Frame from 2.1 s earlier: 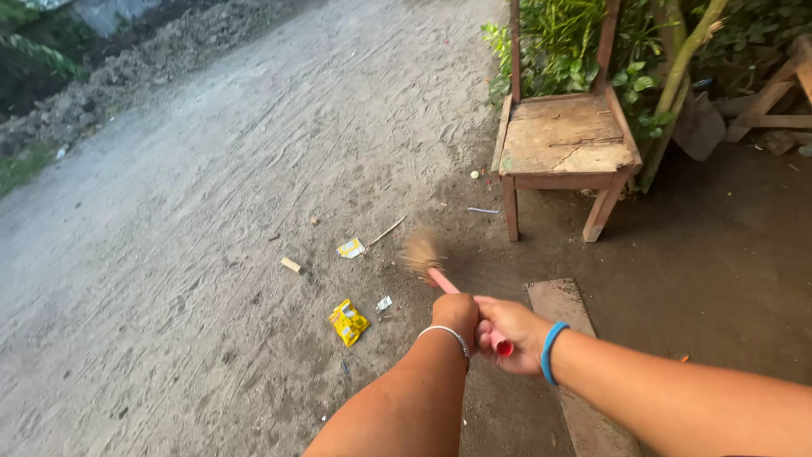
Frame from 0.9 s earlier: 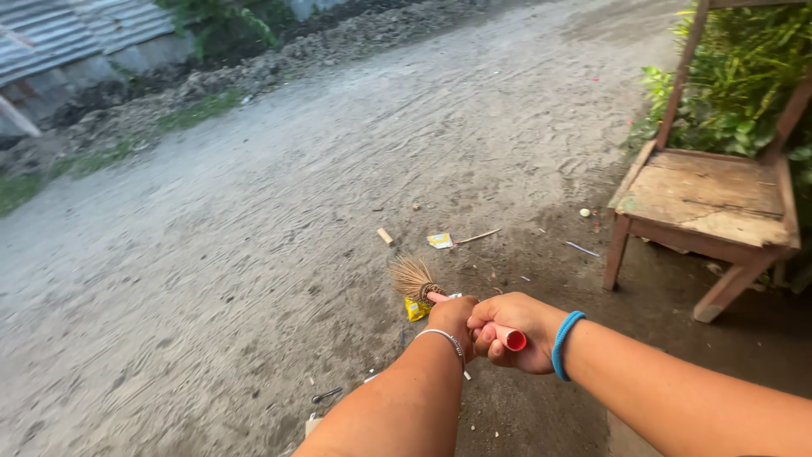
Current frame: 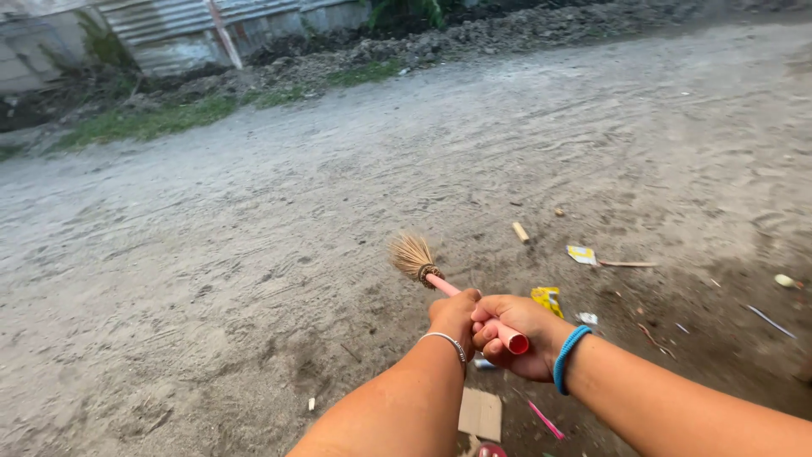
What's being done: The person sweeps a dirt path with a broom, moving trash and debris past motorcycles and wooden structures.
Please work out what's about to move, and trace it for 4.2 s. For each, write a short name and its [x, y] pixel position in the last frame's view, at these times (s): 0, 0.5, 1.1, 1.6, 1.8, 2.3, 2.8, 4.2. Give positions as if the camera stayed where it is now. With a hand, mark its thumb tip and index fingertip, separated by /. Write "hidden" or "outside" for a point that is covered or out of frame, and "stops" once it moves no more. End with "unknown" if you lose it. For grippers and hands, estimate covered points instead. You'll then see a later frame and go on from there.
stick broom with pink handle: [435, 281] [357, 198] [264, 141] [227, 107] [222, 89] [208, 76] [201, 56] [190, 59]
left hand: [475, 293]/[475, 303] [389, 202]/[393, 210] [290, 149]/[294, 158] [252, 115]/[255, 122] [245, 95]/[248, 102] [226, 81]/[229, 87] [216, 63]/[219, 68] [189, 58]/[190, 64]
right hand: [476, 314]/[480, 322] [390, 197]/[387, 202] [275, 142]/[275, 143] [243, 107]/[249, 106] [238, 86]/[242, 85] [220, 74]/[220, 74] [210, 58]/[211, 57] [192, 55]/[189, 58]

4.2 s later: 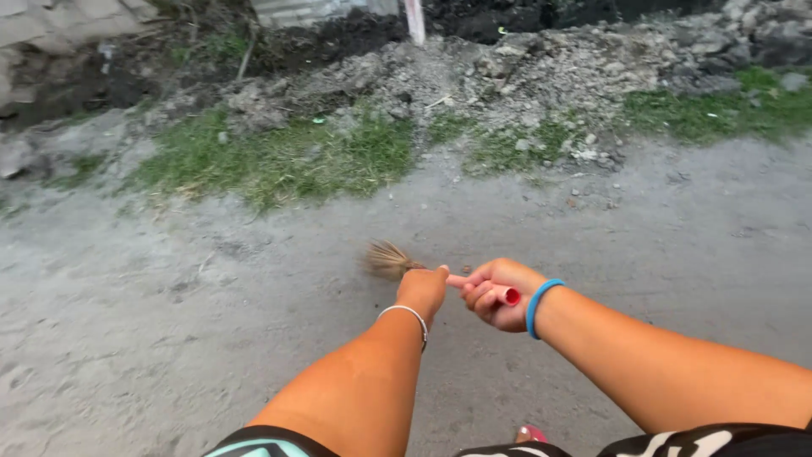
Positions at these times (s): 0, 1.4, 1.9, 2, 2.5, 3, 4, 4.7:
stick broom with pink handle: [452, 279] [792, 264] [587, 146] [567, 140] [755, 136] [787, 191] outside outside
left hand: [444, 268]/[440, 279] [809, 282]/[804, 291] [631, 172]/[631, 177] [608, 163]/[609, 169] [736, 164]/[717, 168] outside outside outside
right hand: [470, 282]/[451, 279] [783, 276]/[785, 276] [630, 169]/[633, 172] [609, 158]/[611, 160] [708, 147]/[699, 148] outside outside outside

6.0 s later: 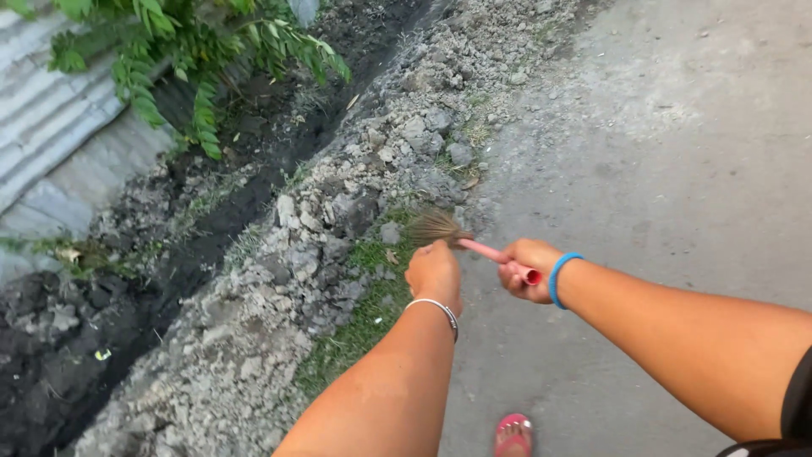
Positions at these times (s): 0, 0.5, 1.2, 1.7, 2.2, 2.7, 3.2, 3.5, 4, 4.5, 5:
stick broom with pink handle: [473, 246] [672, 211] outside outside outside outside hidden hidden hidden hidden hidden
small clear plastic bag: hidden [639, 179] outside hidden hidden hidden hidden hidden hidden hidden hidden
left hand: [442, 242]/[438, 247] [498, 201]/[501, 219] [795, 296]/[767, 304] outside outside outside unknown
right hand: [500, 255]/[499, 261] [643, 225]/[652, 213] outside outside outside outside unknown

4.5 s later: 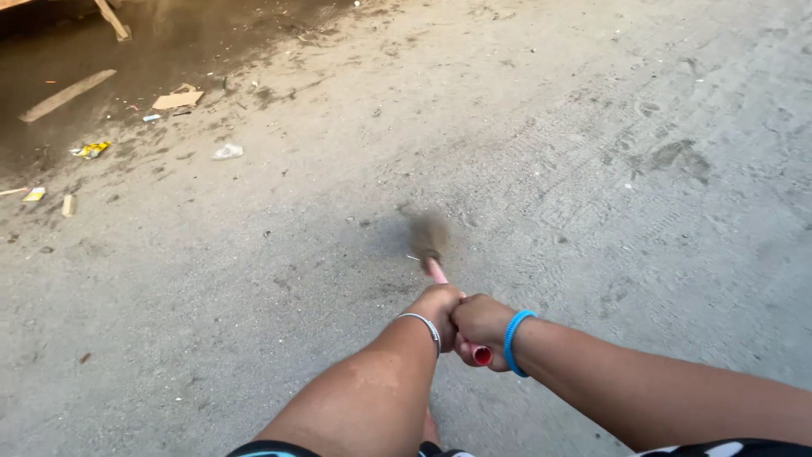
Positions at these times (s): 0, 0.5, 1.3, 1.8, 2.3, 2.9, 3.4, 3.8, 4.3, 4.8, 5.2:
stick broom with pink handle: [435, 270] [235, 203] [418, 62] outside outside outside outside outside outside outside outside
left hand: [465, 294]/[476, 303] [337, 222]/[311, 244] [465, 61]/[474, 67] outside/[502, 12] outside outside outside outside outside outside outside
right hand: [455, 318]/[445, 322] [360, 242]/[338, 240] [480, 59]/[467, 63] outside/[501, 2] outside outside outside outside outside outside outside

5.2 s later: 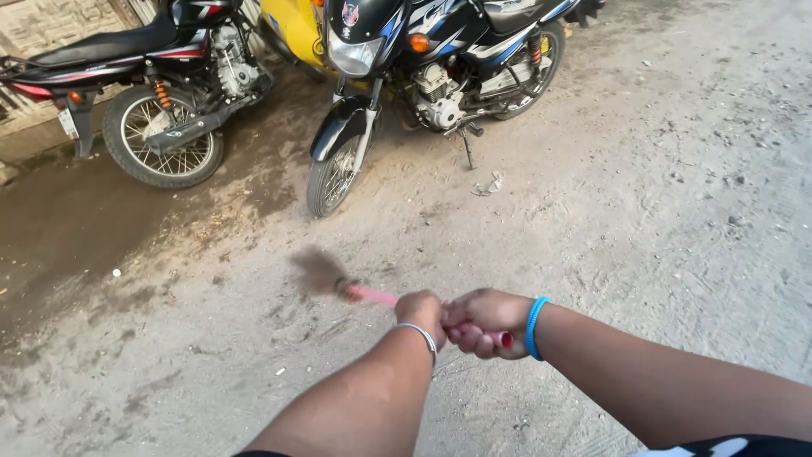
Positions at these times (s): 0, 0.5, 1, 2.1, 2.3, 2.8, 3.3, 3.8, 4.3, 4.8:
stick broom with pink handle: [365, 293] [519, 162] [523, 164] [363, 253] [283, 337] [130, 382] outside outside [9, 394] [156, 202]
long crumpled plastic wrapper: [490, 185] [490, 185] [490, 185] [490, 185] [490, 185] outside outside stops
left hand: [435, 299]/[439, 299] [479, 197]/[477, 194] [472, 178]/[468, 180] [382, 270]/[378, 273] [295, 358]/[300, 364] [189, 380]/[199, 389] outside outside [80, 346]/[87, 344] [151, 204]/[163, 210]
right hand: [449, 322]/[454, 327] [538, 181]/[539, 186] [539, 177]/[545, 182] [377, 273]/[373, 277] [291, 376]/[288, 379] [191, 395]/[190, 394] outside outside [77, 337]/[85, 329] [183, 207]/[182, 205]

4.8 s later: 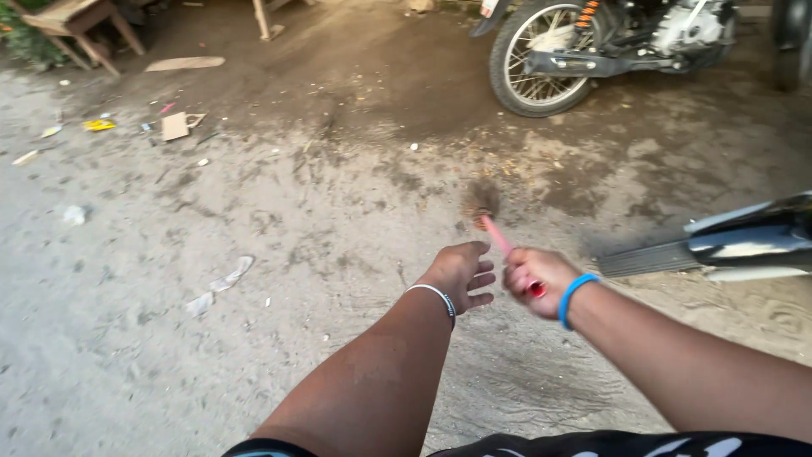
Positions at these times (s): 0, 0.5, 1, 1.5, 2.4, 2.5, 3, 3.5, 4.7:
stick broom with pink handle: [492, 231] [626, 200] [483, 162] [557, 110] [632, 115] [650, 104] outside [636, 105] [761, 47]
left hand: [485, 245]/[489, 250] [529, 168]/[531, 176] [496, 148]/[490, 156] [544, 98]/[526, 116] [618, 98]/[608, 111] [634, 90]/[623, 109] [654, 95]/[643, 106] [608, 71]/[591, 96] outside/[646, 26]
right hand: [509, 261]/[510, 259] [622, 208]/[621, 192] [504, 171]/[502, 174] [588, 136]/[585, 135] [669, 128]/[660, 133] [703, 113]/[685, 119] [807, 132]/outside [653, 120]/[652, 130] [751, 53]/[756, 51]

